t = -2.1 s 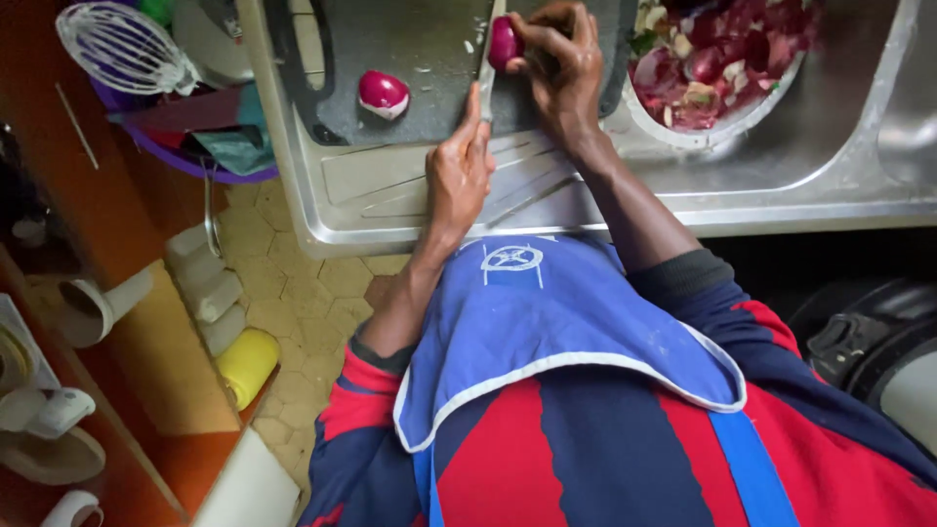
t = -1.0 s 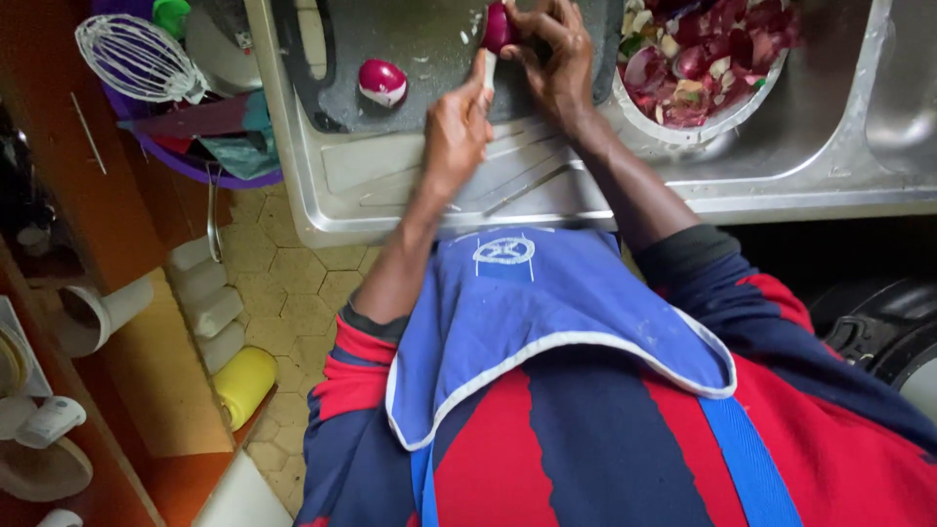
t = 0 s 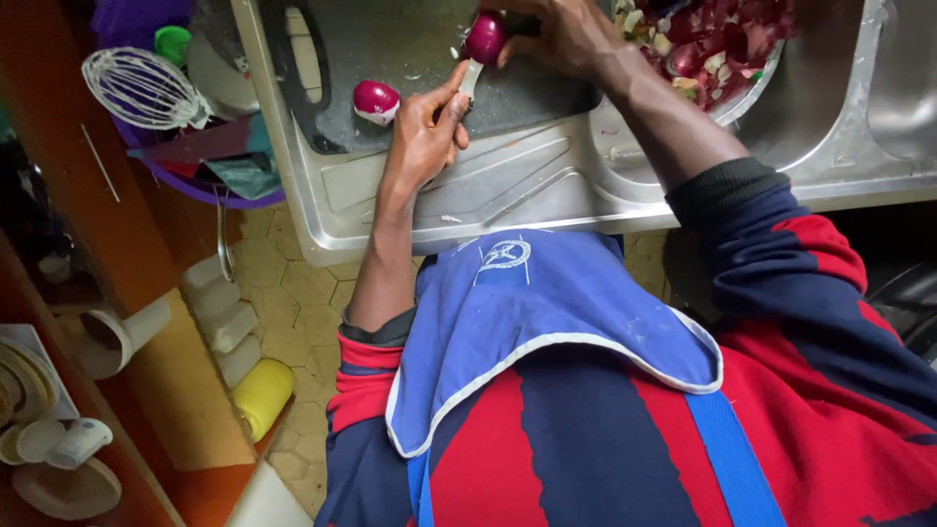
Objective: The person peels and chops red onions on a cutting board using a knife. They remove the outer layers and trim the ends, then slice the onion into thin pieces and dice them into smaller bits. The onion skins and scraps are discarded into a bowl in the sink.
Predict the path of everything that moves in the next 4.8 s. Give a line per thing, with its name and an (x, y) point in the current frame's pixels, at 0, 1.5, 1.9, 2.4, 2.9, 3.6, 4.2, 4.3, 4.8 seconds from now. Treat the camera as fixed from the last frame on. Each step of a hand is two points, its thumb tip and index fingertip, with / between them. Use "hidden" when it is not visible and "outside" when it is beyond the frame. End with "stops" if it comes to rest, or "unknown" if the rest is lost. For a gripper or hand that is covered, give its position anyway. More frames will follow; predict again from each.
kitchen knife with black handle: (470, 78) (475, 83) (465, 87) (449, 103) (323, 59) (419, 95) (441, 92) (442, 90) (442, 77)
peeled red onion half: (486, 37) (485, 39) (476, 52) (476, 53) (477, 50) (455, 57) stops
red onion half with white patch: (376, 101) (376, 101) (376, 101) (376, 101) (377, 95) (358, 17) stops
left hand: (466, 96)/(465, 63) (474, 99)/(473, 65) (458, 108)/(460, 72) (434, 137)/(440, 102) (385, 95)/(335, 87) (433, 158)/(411, 121) (448, 167)/(437, 109) (450, 165)/(440, 108) (453, 151)/(443, 97)
right hand: (497, 56)/(486, 3) (486, 65)/(495, 13) (484, 67)/(468, 18) (479, 64)/(456, 33) (481, 66)/(470, 18) (460, 66)/(454, 35) stops

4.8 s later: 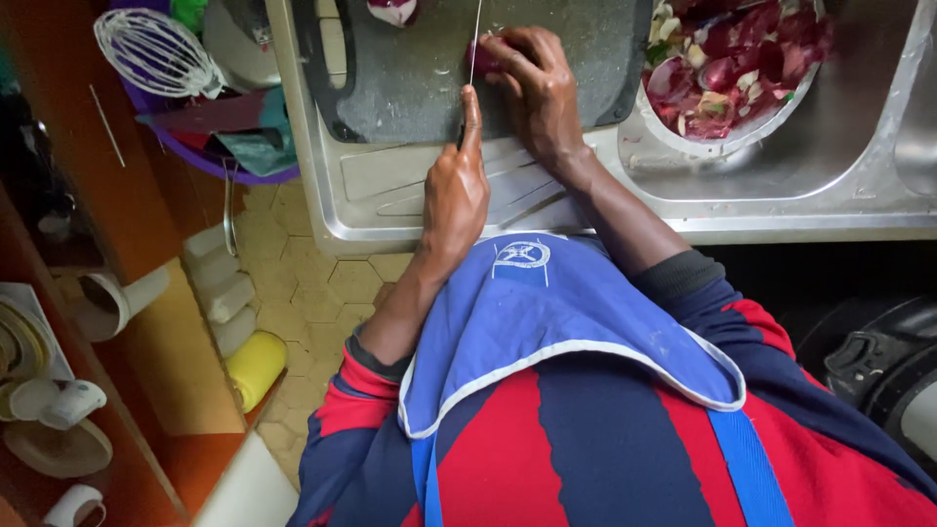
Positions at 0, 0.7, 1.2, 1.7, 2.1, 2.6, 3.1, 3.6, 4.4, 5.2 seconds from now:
kitchen knife with black handle: (471, 73) (470, 88) (473, 77) (474, 88) (478, 82) (476, 86) (482, 85) (480, 90) (486, 88) (489, 85)
left hand: (474, 150)/(470, 94) (468, 169)/(468, 111) (467, 157)/(472, 98) (472, 164)/(473, 111) (470, 160)/(478, 103) (471, 161)/(474, 110) (473, 161)/(481, 105) (477, 164)/(474, 115) (479, 159)/(479, 109) (477, 158)/(486, 105)
right hand: (488, 67)/(485, 39) (484, 65)/(484, 38) (490, 72)/(486, 37) (493, 65)/(488, 40) (493, 67)/(488, 41) (496, 65)/(494, 43) (495, 64)/(495, 46) (503, 62)/(497, 45) (505, 59)/(500, 49) (507, 58)/(508, 61)

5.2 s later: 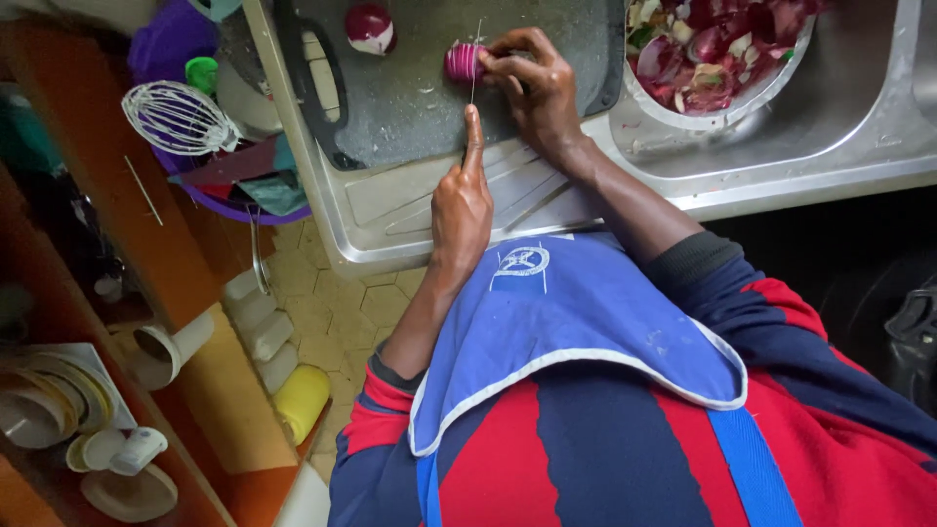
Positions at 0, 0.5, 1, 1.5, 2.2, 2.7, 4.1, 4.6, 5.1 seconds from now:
kitchen knife with black handle: (473, 94) (471, 95) (475, 94) (474, 93) (477, 101) (480, 99) (484, 99) (432, 96) (418, 104)
left hand: (473, 165)/(472, 114) (473, 163)/(469, 118) (466, 172)/(474, 116) (473, 166)/(472, 118) (471, 175)/(475, 125) (473, 176)/(478, 121) (482, 166)/(481, 118) (441, 160)/(427, 113) (432, 164)/(412, 121)
right hand: (483, 65)/(484, 68) (485, 66)/(482, 68) (487, 62)/(489, 75) (488, 62)/(489, 73) (493, 62)/(491, 68) (490, 63)/(490, 69) (495, 65)/(492, 70) (468, 104)/(513, 44) (437, 69)/(478, 21)

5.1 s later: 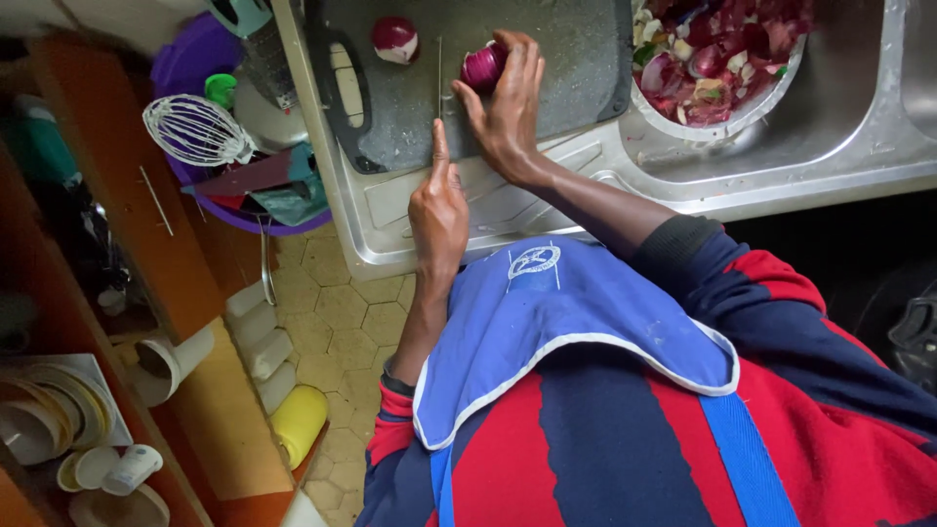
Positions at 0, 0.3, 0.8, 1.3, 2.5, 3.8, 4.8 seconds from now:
kitchen knife with black handle: (441, 110) (448, 111) (399, 115) (374, 134) (431, 108) (438, 122) (441, 108)
peeled red onion half: (486, 66) (485, 60) (494, 49) (494, 49) (447, 81) (448, 73) (461, 93)
red onion half with white patch: (395, 40) (395, 40) (395, 40) outside outside stops
left hand: (451, 168)/(434, 125) (454, 171)/(443, 124) (424, 170)/(397, 132) (408, 184)/(373, 152) (444, 165)/(427, 123) (451, 188)/(439, 139) (453, 170)/(436, 126)
right hand: (458, 79)/(498, 33) (473, 91)/(474, 26) (408, 74)/(398, 8) outside (446, 100)/(440, 63) (449, 98)/(437, 59) (453, 104)/(445, 61)

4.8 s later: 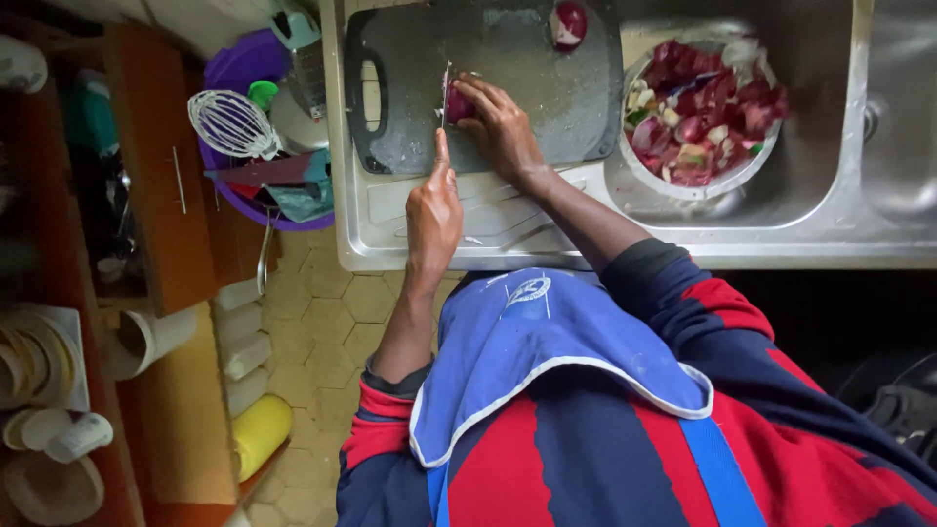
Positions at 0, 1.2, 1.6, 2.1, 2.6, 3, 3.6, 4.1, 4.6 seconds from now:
kitchen knife with black handle: (444, 119) (427, 128) (437, 122) (450, 112) (451, 109) (450, 139) (449, 126) (453, 137) (449, 130)
peeled red onion half: (460, 102) (455, 117) (449, 119) (457, 111) stops
left hand: (447, 175)/(437, 133) (430, 185)/(431, 138) (438, 180)/(440, 134) (455, 170)/(455, 122) (454, 162)/(456, 116) (452, 200)/(450, 152) (453, 184)/(442, 138) (456, 195)/(450, 149) (452, 186)/(441, 142)

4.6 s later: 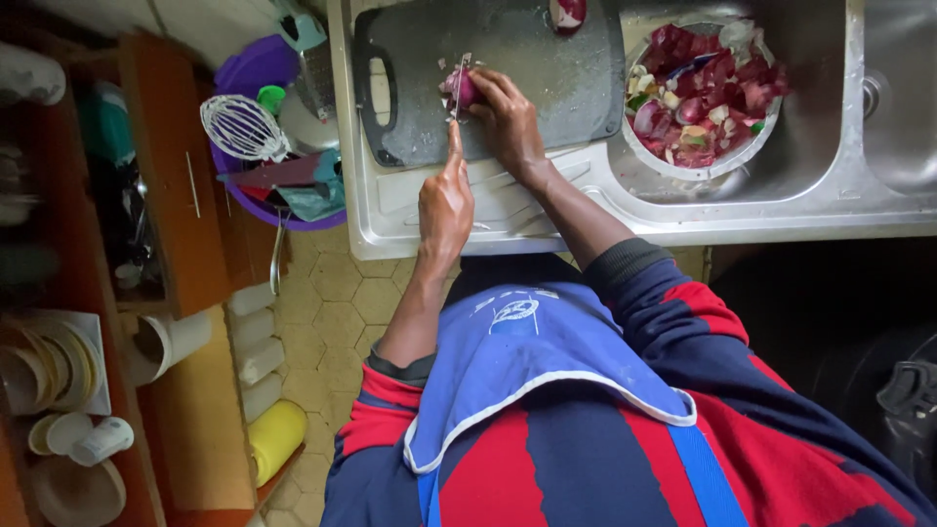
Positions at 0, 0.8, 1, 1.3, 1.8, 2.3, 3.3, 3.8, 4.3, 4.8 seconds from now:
kitchen knife with black handle: (455, 113) (463, 96) (463, 127) (454, 118) (463, 101) (462, 129) (466, 93) (465, 126) (465, 110) (468, 92)
left hand: (460, 169)/(448, 124) (467, 149)/(458, 106) (462, 188)/(459, 140) (462, 174)/(449, 130) (467, 155)/(457, 113) (464, 184)/(460, 140) (469, 150)/(463, 102) (467, 182)/(458, 139) (469, 165)/(459, 121) (469, 146)/(461, 102)

